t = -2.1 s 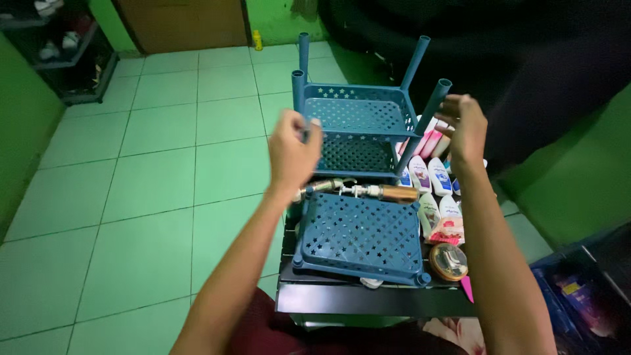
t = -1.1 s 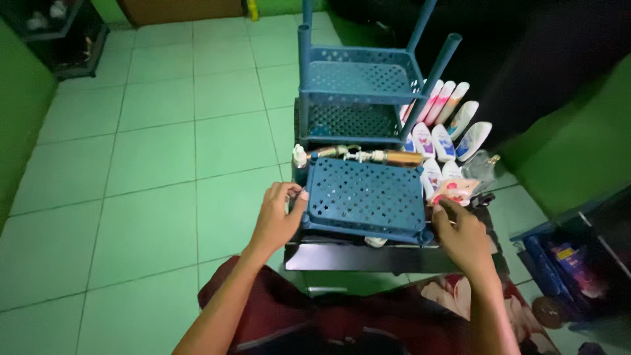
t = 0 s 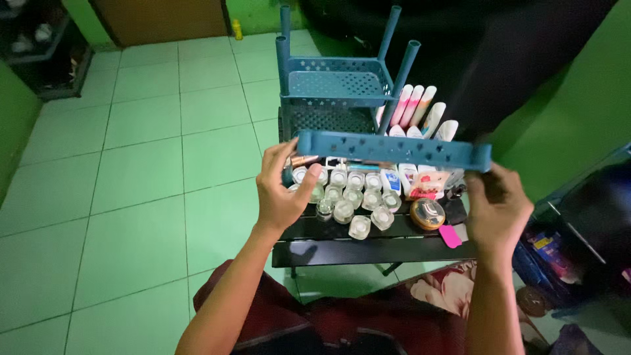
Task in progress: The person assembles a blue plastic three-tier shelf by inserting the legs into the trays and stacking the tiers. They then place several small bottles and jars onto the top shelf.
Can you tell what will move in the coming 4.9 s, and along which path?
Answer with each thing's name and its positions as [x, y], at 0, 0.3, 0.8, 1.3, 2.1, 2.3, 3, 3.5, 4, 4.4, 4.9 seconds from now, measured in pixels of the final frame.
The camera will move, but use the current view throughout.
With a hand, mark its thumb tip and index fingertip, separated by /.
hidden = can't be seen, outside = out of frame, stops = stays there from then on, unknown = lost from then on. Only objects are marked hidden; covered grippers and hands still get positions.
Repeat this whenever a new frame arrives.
blue plastic tray with star holes: [392, 151] [391, 160] [375, 140] [393, 54] [363, 60] [367, 46] outside [344, 6] [343, 12] stops
left hand: [315, 164]/[299, 142] [314, 136]/[306, 116] [300, 122]/[296, 110] [336, 79]/[291, 56] outside/[288, 1] outside/[287, 12] outside/[278, 8] [288, 8]/[284, 36] [280, 10]/[287, 35] [273, 12]/[290, 34] [274, 20]/[281, 31]
right hand: [468, 173]/[479, 161] [485, 131]/[485, 133] [469, 122]/[469, 115] [405, 107]/[400, 96] [453, 53]/[437, 61] [475, 22]/[443, 43] [448, 11]/[432, 22] [427, 26]/[420, 32] [423, 36]/[412, 40] [427, 37]/[416, 41] [428, 37]/[418, 38]

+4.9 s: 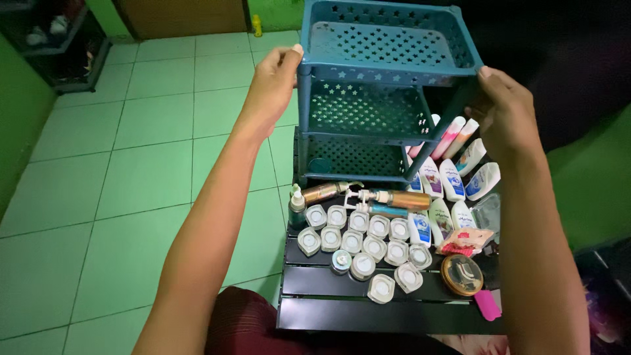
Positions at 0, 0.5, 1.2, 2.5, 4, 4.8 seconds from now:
blue plastic tray with star holes: [386, 43] [390, 44] [391, 40] [402, 29] [412, 27] [396, 29]
left hand: [298, 46]/[306, 56] [303, 47]/[318, 88] [276, 51]/[302, 81] outside outside outside
right hand: [488, 72]/[472, 70] [500, 60]/[454, 83] [500, 56]/[465, 97] [425, 45]/[432, 27] stops

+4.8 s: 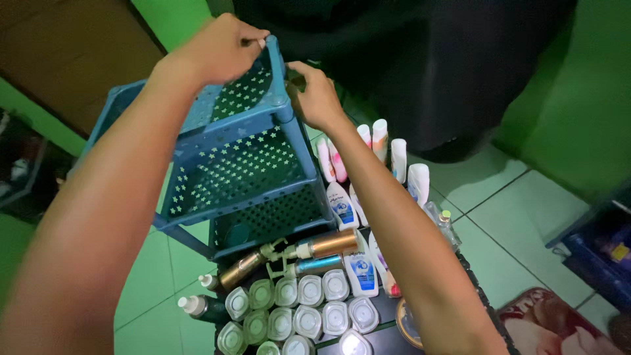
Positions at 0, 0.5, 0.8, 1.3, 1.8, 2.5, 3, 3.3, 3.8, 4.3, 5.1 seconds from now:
blue plastic tray with star holes: [202, 106] [178, 132] [178, 132] [203, 130] [206, 124] [206, 118] [230, 115] [206, 127] [162, 140] [178, 135] [190, 131]
left hand: [260, 45]/[266, 33] [128, 38]/[132, 53] [127, 111]/[134, 100] [174, 124]/[169, 100] [175, 120]/[176, 99] [151, 91]/[185, 104] [155, 89]/[186, 100] [134, 95]/[164, 108] [82, 173]/[151, 200] [108, 163]/[139, 206] [109, 165]/[142, 188]
right hand: [284, 83]/[284, 64] [299, 49]/[298, 49] [196, 79]/[199, 68] [175, 105]/[148, 75] [178, 102]/[152, 81] [175, 104]/[158, 80] [342, 39]/[353, 51] [318, 99]/[305, 123] [320, 96]/[309, 152] [315, 99]/[324, 152] [324, 98]/[322, 143]

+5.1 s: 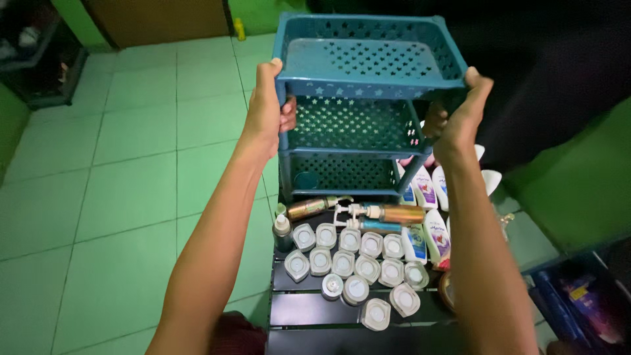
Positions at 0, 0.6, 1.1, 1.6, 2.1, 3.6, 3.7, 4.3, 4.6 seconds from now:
blue plastic tray with star holes: [365, 57] [365, 47] [334, 40] [343, 44] [341, 48] [388, 54] [389, 55] [351, 63] [369, 60]
left hand: [274, 62]/[284, 95] outside [402, 5]/outside [398, 15]/outside [394, 22]/outside [456, 62]/[425, 83] [460, 63]/[427, 85] [425, 37]/[428, 19] [229, 46]/[252, 75]
right hand: [476, 70]/[448, 108] [508, 41]/[454, 62] outside/[395, 14] outside/[393, 13] outside/[400, 17] [470, 61]/[432, 96] [467, 58]/[438, 104] [464, 73]/[429, 102] [508, 95]/[489, 105]

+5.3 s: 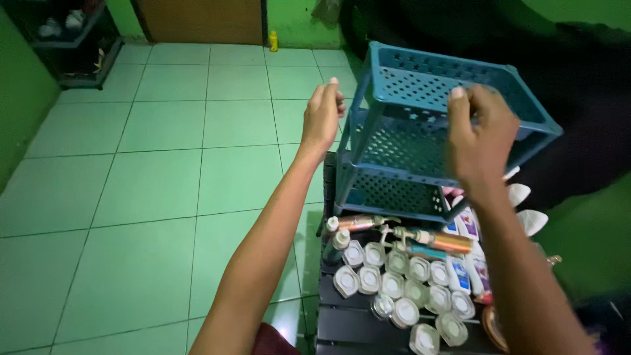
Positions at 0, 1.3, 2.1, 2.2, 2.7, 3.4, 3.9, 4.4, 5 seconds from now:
blue plastic tray with star holes: [449, 94] [461, 91] [446, 91] [446, 91] [448, 93] [442, 93] [444, 97] [424, 89] [432, 92]
left hand: [332, 81]/[342, 99] [383, 31]/[382, 66] [332, 41]/[338, 70] [347, 69]/[354, 99] [366, 86]/[362, 132] [363, 88]/[353, 133] [364, 92]/[363, 135] [331, 34]/[332, 52] [360, 35]/[368, 55]
right hand: [459, 90]/[461, 119] [408, 72]/[410, 57] outside/[625, 81] [596, 97]/[580, 106] [562, 117]/[511, 149] [549, 113]/[510, 151] [547, 119]/[498, 137] [548, 88]/[508, 95] [497, 75]/[482, 78]

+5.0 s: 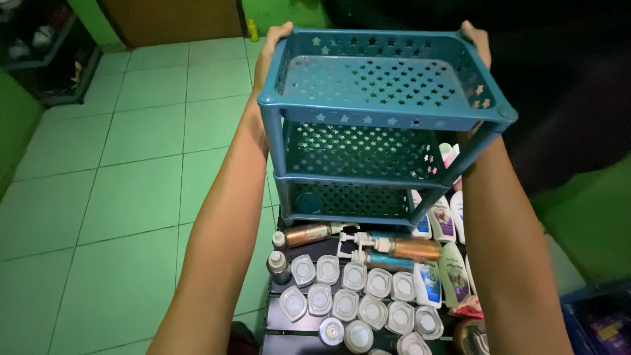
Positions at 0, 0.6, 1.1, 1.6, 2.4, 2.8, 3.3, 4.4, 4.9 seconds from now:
left hand: [287, 20]/[302, 43] [282, 18]/[297, 33] [258, 40]/[288, 44] [267, 192]/[277, 181] [278, 238]/[295, 224] [277, 238]/[293, 223] [274, 240]/[290, 225] [269, 259]/[272, 235] [299, 278]/[281, 254]
right hand: [467, 48]/[451, 53] [475, 36]/[454, 54] [496, 60]/[467, 69] [422, 222]/[408, 221] [329, 248]/[324, 236] [327, 249]/[326, 236] [331, 249]/[330, 233] [376, 304]/[375, 284] [384, 290]/[385, 270]

